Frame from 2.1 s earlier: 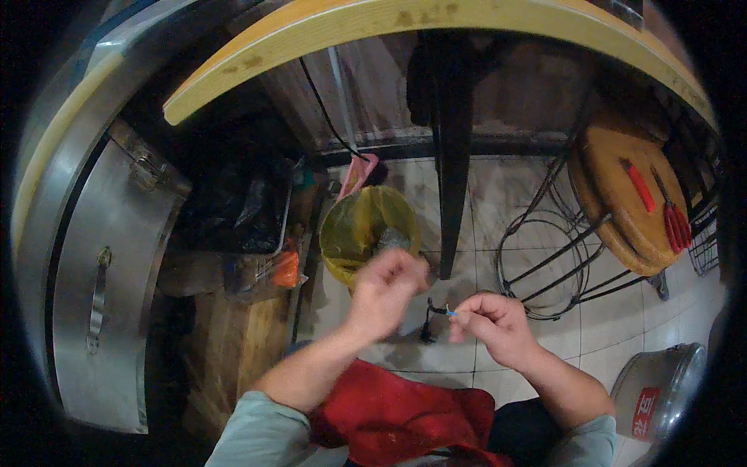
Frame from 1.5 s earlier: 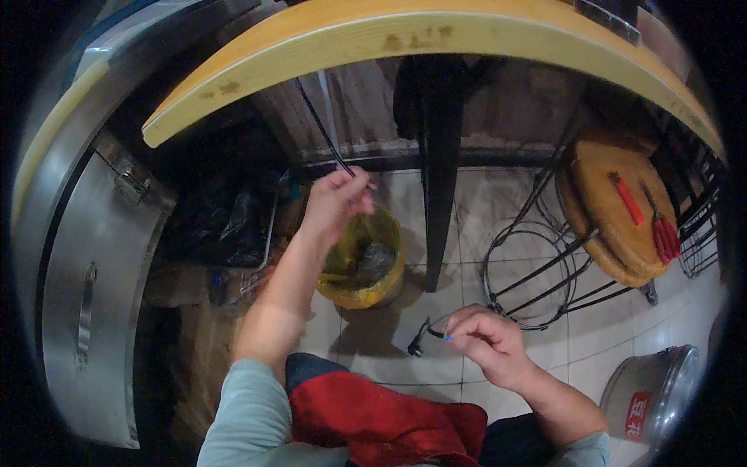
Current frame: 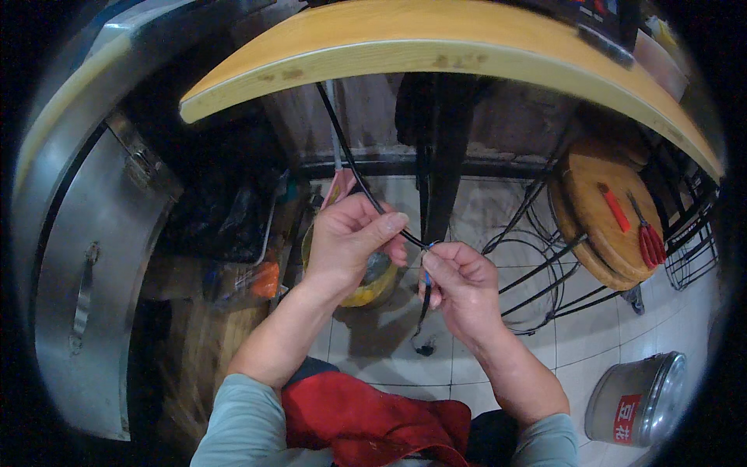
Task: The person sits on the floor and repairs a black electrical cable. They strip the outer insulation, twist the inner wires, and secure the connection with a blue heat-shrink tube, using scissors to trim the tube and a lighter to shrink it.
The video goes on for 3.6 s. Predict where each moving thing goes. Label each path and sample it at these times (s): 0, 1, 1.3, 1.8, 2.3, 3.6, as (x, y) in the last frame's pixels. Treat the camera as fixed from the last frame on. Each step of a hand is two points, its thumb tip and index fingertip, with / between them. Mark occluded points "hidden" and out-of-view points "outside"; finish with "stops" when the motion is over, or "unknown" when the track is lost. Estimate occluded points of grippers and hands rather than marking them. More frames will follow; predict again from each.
black power cord with plug: (424, 309) (375, 350) (375, 350) (454, 305) (543, 333) (442, 337)
black cable without plug: (347, 152) (339, 89) stops
red-handled scissors: (645, 231) (645, 231) (645, 231) (645, 231) (645, 231) (600, 311)
left hand: (396, 218)/(393, 223) (417, 220)/(418, 228) (400, 237)/(398, 243) (428, 356)/(405, 351) (505, 282)/(511, 293) (447, 267)/(452, 288)
right hand: (433, 257)/(427, 258) (414, 291)/(410, 291) (380, 354)/(376, 350) (479, 349)/(481, 343) (507, 391)/(510, 384) (590, 318)/(599, 276)

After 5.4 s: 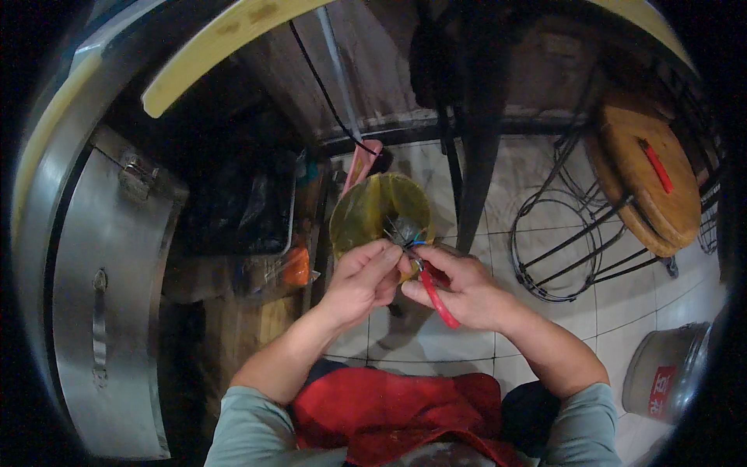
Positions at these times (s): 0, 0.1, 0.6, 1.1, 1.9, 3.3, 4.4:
black power cord with plug: (397, 259) (394, 262) (386, 277) (382, 280) (381, 282) (439, 260) (413, 267)
red-handled scissors: (425, 276) (423, 277) (426, 271) (419, 266) (421, 272) (499, 254) (489, 300)
left hand: (394, 249)/(403, 268) (394, 250)/(403, 270) (398, 250)/(408, 264) (390, 252)/(401, 263) (395, 253)/(403, 269) (438, 253)/(452, 267) (398, 258)/(417, 271)
right hand: (408, 293)/(411, 260) (408, 294)/(411, 263) (409, 285)/(413, 271) (405, 279)/(400, 274) (403, 286)/(411, 283) (473, 270)/(486, 233) (489, 317)/(503, 288)

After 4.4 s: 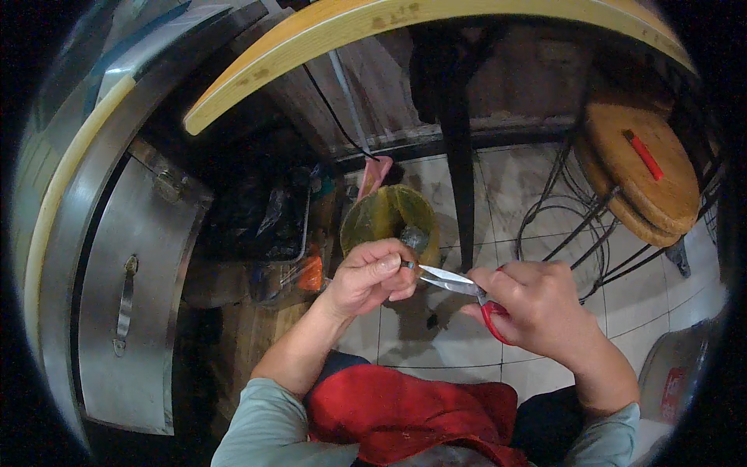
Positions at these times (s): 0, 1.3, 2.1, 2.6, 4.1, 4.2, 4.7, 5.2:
black power cord with plug: (406, 265) (450, 337) (441, 287) (438, 289) (474, 340) (485, 356) (479, 324) (471, 327)
red-handled scissors: (476, 294) (515, 255) (472, 309) (468, 309) (521, 306) (527, 336) (510, 342) (523, 305)
left hand: (392, 257)/(410, 268) (444, 295)/(452, 296) (433, 292)/(448, 300) (438, 300)/(451, 304) (462, 340)/(468, 352) (471, 360)/(479, 368) (473, 333)/(485, 331) (465, 344)/(470, 349)
right hand: (477, 310)/(488, 281) (504, 265)/(514, 253) (458, 319)/(471, 299) (458, 313)/(468, 293) (500, 329)/(505, 319) (509, 349)/(512, 337) (497, 358)/(508, 335) (508, 312)/(510, 300)

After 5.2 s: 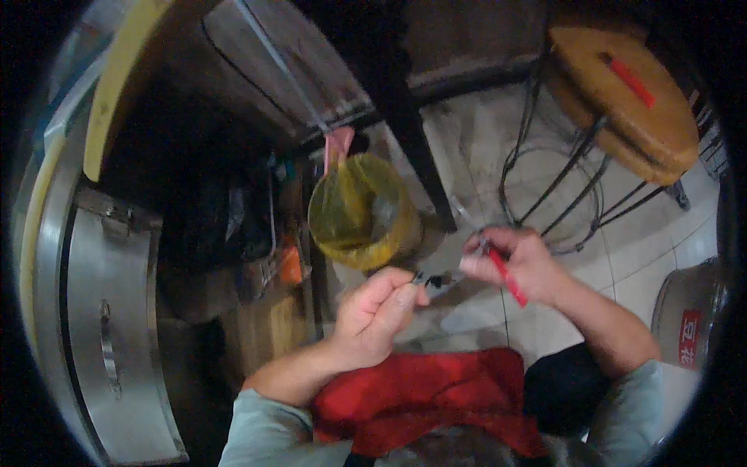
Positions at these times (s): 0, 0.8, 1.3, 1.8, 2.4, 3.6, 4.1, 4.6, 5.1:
black power cord with plug: (420, 280) (441, 284) (394, 267) (408, 255) (403, 263) (398, 281) (402, 274) stops
red-handled scissors: (490, 251) (491, 245) (409, 230) (457, 212) (493, 300) (480, 315) (479, 315) (490, 317) (554, 266)
left hand: (414, 301)/(423, 307) (431, 290)/(443, 295) (382, 267)/(399, 294) (396, 262)/(402, 259) (389, 267)/(396, 258) (409, 291)/(412, 280) (411, 288)/(414, 281) (411, 281)/(415, 274) (399, 280)/(404, 274)
right hand: (471, 260)/(476, 246) (468, 279)/(459, 242) (397, 240)/(399, 219) (433, 245)/(434, 219) (490, 323)/(494, 292) (472, 349)/(476, 326) (468, 343)/(476, 331) (483, 350)/(486, 333) (533, 283)/(553, 230)

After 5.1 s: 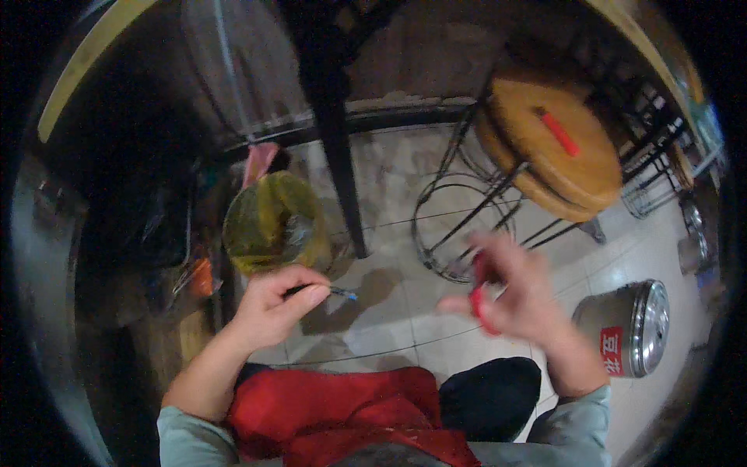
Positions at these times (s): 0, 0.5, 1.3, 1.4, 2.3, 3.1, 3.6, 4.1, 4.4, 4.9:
black power cord with plug: (327, 288) (355, 301) (365, 301) (367, 303) (364, 294) (369, 301) (365, 305) (368, 310) (365, 316) (369, 321)
red-handled scissors: (479, 286) (594, 153) stops
left hand: (325, 293)/(328, 288) (347, 308)/(357, 301) (351, 305)/(371, 304) (352, 309)/(376, 309) (363, 317)/(361, 307) (352, 312)/(351, 305) (356, 316)/(353, 313) (354, 315)/(351, 315) (359, 317)/(353, 317) (350, 307)/(346, 334)
right hand: (457, 302)/(478, 255) (598, 149)/(596, 139) (392, 308)/(387, 297) (391, 308)/(384, 300) (382, 310)/(384, 303) (388, 300)/(379, 300) (379, 311)/(380, 303) (385, 301)/(376, 318) (378, 312)/(375, 318) (384, 324)/(381, 333)

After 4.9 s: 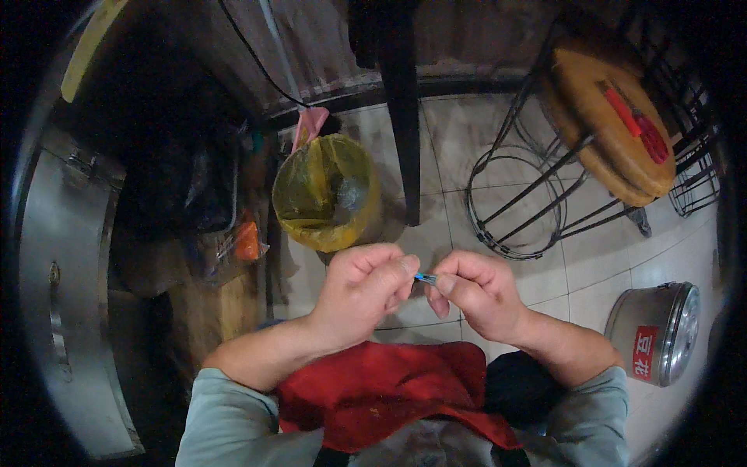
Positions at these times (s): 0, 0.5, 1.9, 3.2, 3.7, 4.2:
black power cord with plug: (427, 279) (446, 264) (379, 227) (330, 218) (323, 215) (321, 218)
red-handled scissors: (645, 127) (645, 127) (672, 172) (389, 237) (365, 229) (416, 243)
left hand: (411, 261)/(403, 290) (424, 274)/(425, 254) (369, 226)/(378, 213) (323, 216)/(331, 211) (318, 213)/(324, 211) (321, 218)/(337, 218)
right hand: (442, 284)/(438, 293) (457, 270)/(445, 279) (678, 194)/(676, 154) (383, 266)/(376, 237) (358, 249)/(350, 232) (408, 268)/(410, 237)

